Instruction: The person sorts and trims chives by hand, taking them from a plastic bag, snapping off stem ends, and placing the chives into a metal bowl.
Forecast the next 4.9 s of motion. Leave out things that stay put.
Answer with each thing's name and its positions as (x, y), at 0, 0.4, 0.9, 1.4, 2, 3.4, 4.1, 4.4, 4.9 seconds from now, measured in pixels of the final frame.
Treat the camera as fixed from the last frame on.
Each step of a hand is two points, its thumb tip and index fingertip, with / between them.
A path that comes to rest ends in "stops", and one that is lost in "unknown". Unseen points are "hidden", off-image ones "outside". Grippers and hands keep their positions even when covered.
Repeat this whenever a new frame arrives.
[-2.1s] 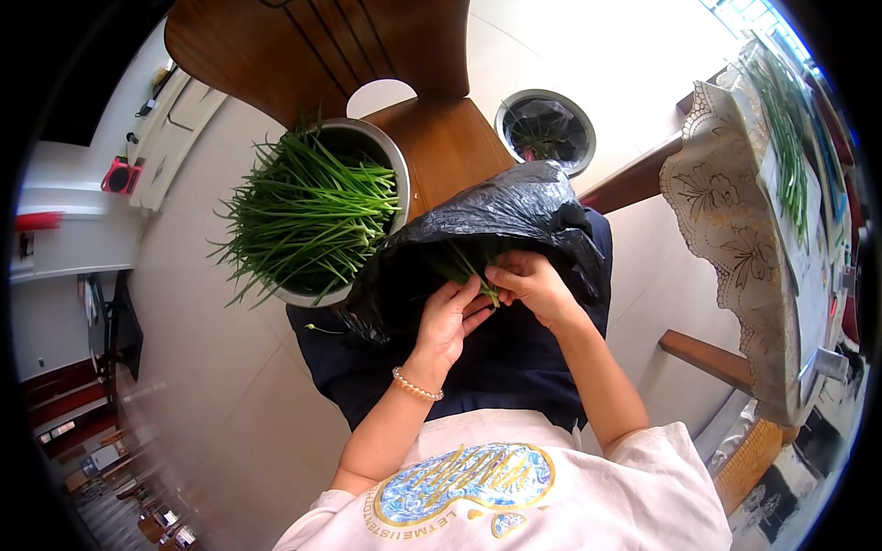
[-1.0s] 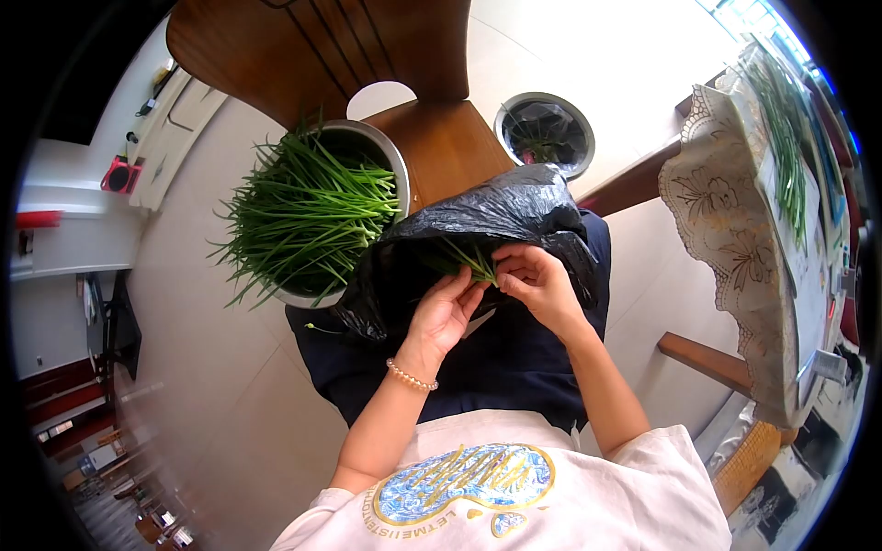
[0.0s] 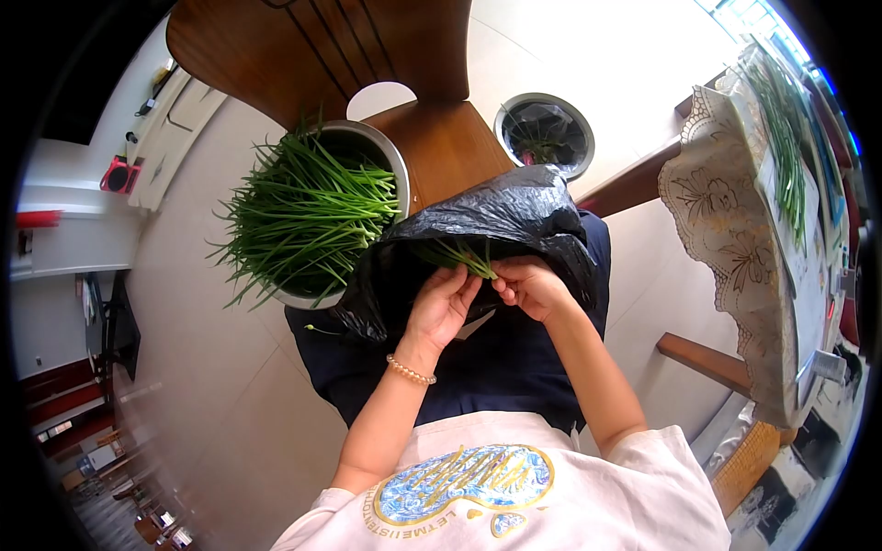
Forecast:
small bunch of chives: (469, 259) (468, 256) (471, 259) (464, 260) (460, 264) (465, 274) (443, 279) (472, 275) (477, 276)
left hand: (457, 268)/(464, 257) (458, 268)/(462, 256) (461, 263)/(470, 254) (460, 263)/(467, 258) (473, 267)/(469, 261) (482, 283)/(485, 281) (457, 274)/(463, 273) (471, 271)/(476, 272) (469, 275)/(482, 273)
right hand: (495, 259)/(495, 274) (495, 268)/(496, 281) (496, 267)/(495, 276) (500, 258)/(498, 268) (502, 264)/(498, 269) (481, 265)/(485, 280) (519, 238)/(510, 240) (489, 246)/(481, 261) (489, 254)/(476, 259)

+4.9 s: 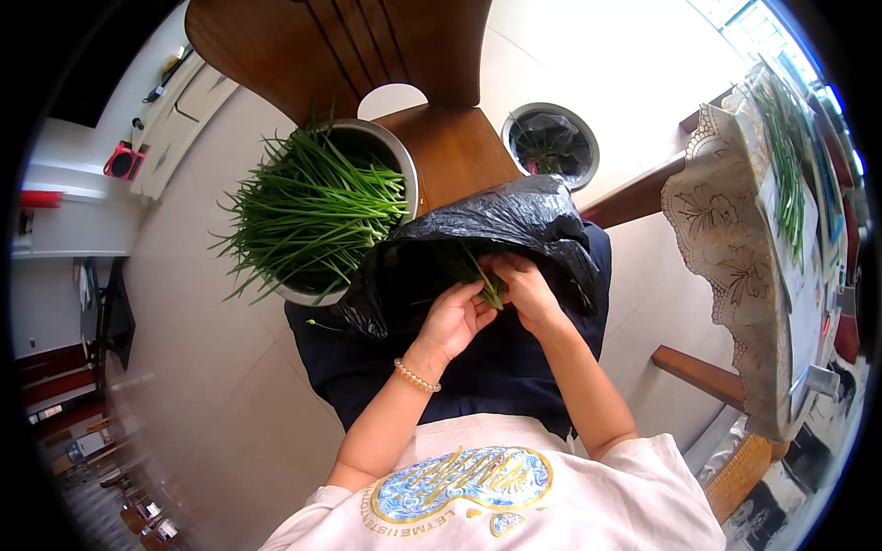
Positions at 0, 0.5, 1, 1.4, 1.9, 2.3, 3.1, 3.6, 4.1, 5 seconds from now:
black plastic bag: (474, 238) (474, 238) (474, 238) (474, 238) (474, 238) (474, 238) (474, 238) (490, 238) (488, 253) (488, 253)
small bunch of chives: (482, 280) (481, 279) (480, 327) (256, 251) (312, 228) hidden hidden hidden hidden hidden
single chive stalk: hidden hidden hidden (530, 275) (598, 203) (794, 153) hidden hidden hidden hidden
left hand: (475, 278)/(488, 278) (484, 281)/(492, 279) (495, 345)/(503, 349) (303, 285)/(315, 280) (328, 247)/(342, 238) (329, 225)/(341, 217) (439, 289)/(410, 255) (440, 216)/(423, 184) (489, 325)/(493, 315) (474, 266)/(475, 260)
right hand: (495, 259)/(482, 263) (500, 266)/(500, 267) (539, 250)/(528, 260) (558, 301)/(548, 292) (634, 291)/(616, 281) (793, 238)/(783, 208) (540, 264)/(539, 259) (525, 196)/(523, 180) (501, 269)/(499, 276) (515, 260)/(511, 249)

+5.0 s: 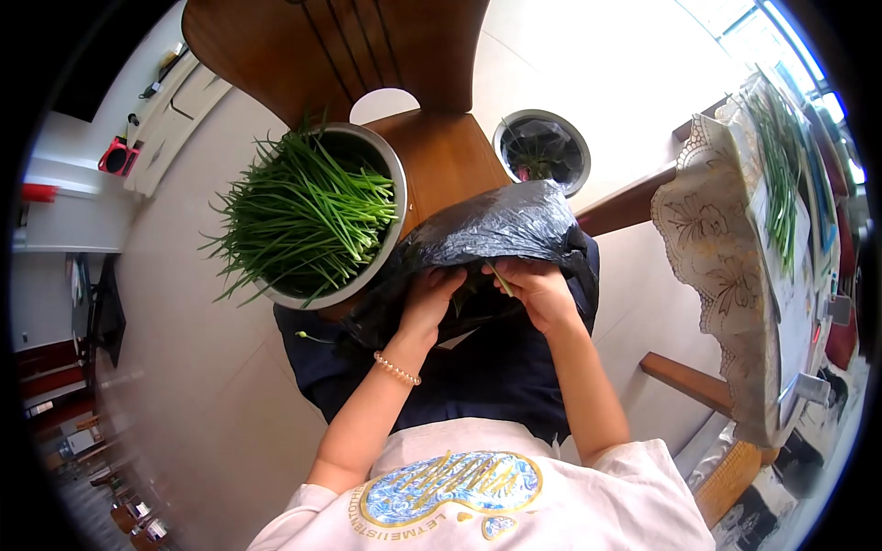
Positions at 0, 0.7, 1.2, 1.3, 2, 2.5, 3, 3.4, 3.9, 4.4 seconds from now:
leafy chive sprig: (500, 280) (498, 344) (470, 353) (465, 345) (476, 319) (497, 331) (197, 254) (273, 207) hidden hidden
thin chive stalk: hidden (472, 334) (451, 340) (451, 324) (459, 319) (464, 344) (481, 345) (485, 336) (509, 302) (809, 188)
left hand: (461, 273)/(462, 267) (490, 343)/(504, 352) (465, 344)/(476, 353) (459, 330)/(463, 337) (468, 320)/(465, 312) (473, 351)/(474, 331) (499, 376)/(495, 347) (502, 371)/(500, 342) (523, 359)/(506, 308) (455, 228)/(411, 186)
right hand: (501, 268)/(498, 257) (505, 314)/(498, 300) (507, 282)/(499, 275) (495, 291)/(489, 286) (482, 327)/(480, 333) (544, 360)/(546, 356) (277, 320)/(296, 298) (309, 224)/(322, 187) (513, 317)/(512, 305) (822, 211)/(816, 204)

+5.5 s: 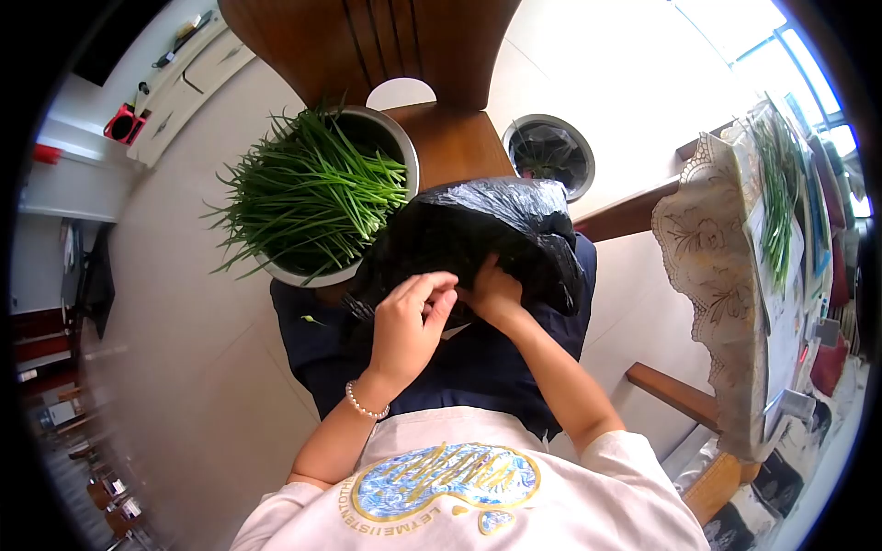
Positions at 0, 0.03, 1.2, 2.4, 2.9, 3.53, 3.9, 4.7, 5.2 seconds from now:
left hand: (452, 292)/(451, 280) (453, 297)/(452, 286) (459, 275)/(468, 276) (460, 272)/(462, 288) (463, 275)/(465, 289) (461, 273)/(460, 286) (453, 273)/(449, 285) (466, 287)/(474, 281) (462, 274)/(470, 290)
right hand: (457, 291)/(495, 259) (458, 292)/(494, 260) (482, 279)/(475, 268) (474, 275)/(475, 264) (481, 268)/(481, 261) (478, 270)/(478, 260) (475, 268)/(476, 260) (489, 271)/(481, 260) (470, 265)/(477, 278)

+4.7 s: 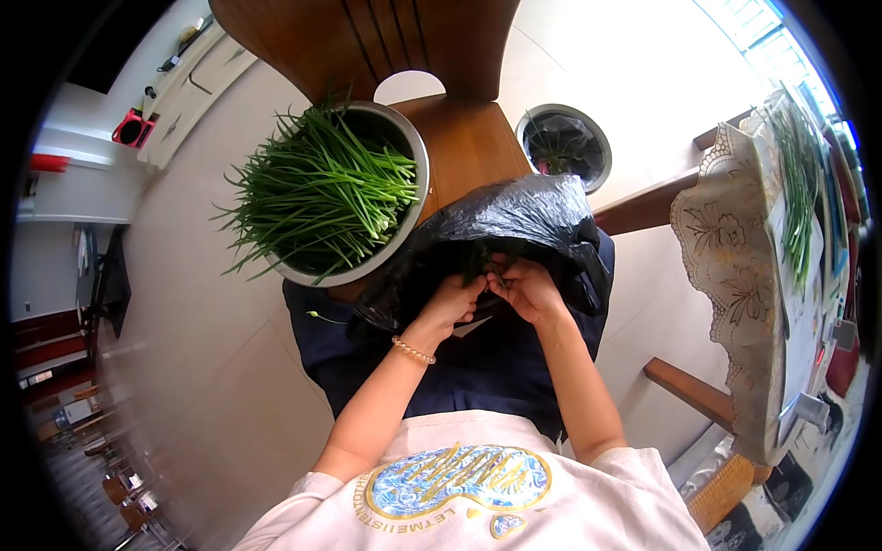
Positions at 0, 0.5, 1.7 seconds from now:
left hand: (480, 285)/(488, 278) (474, 272)/(483, 288) (457, 276)/(461, 285)
right hand: (503, 269)/(494, 257) (483, 263)/(490, 276) (487, 250)/(489, 266)

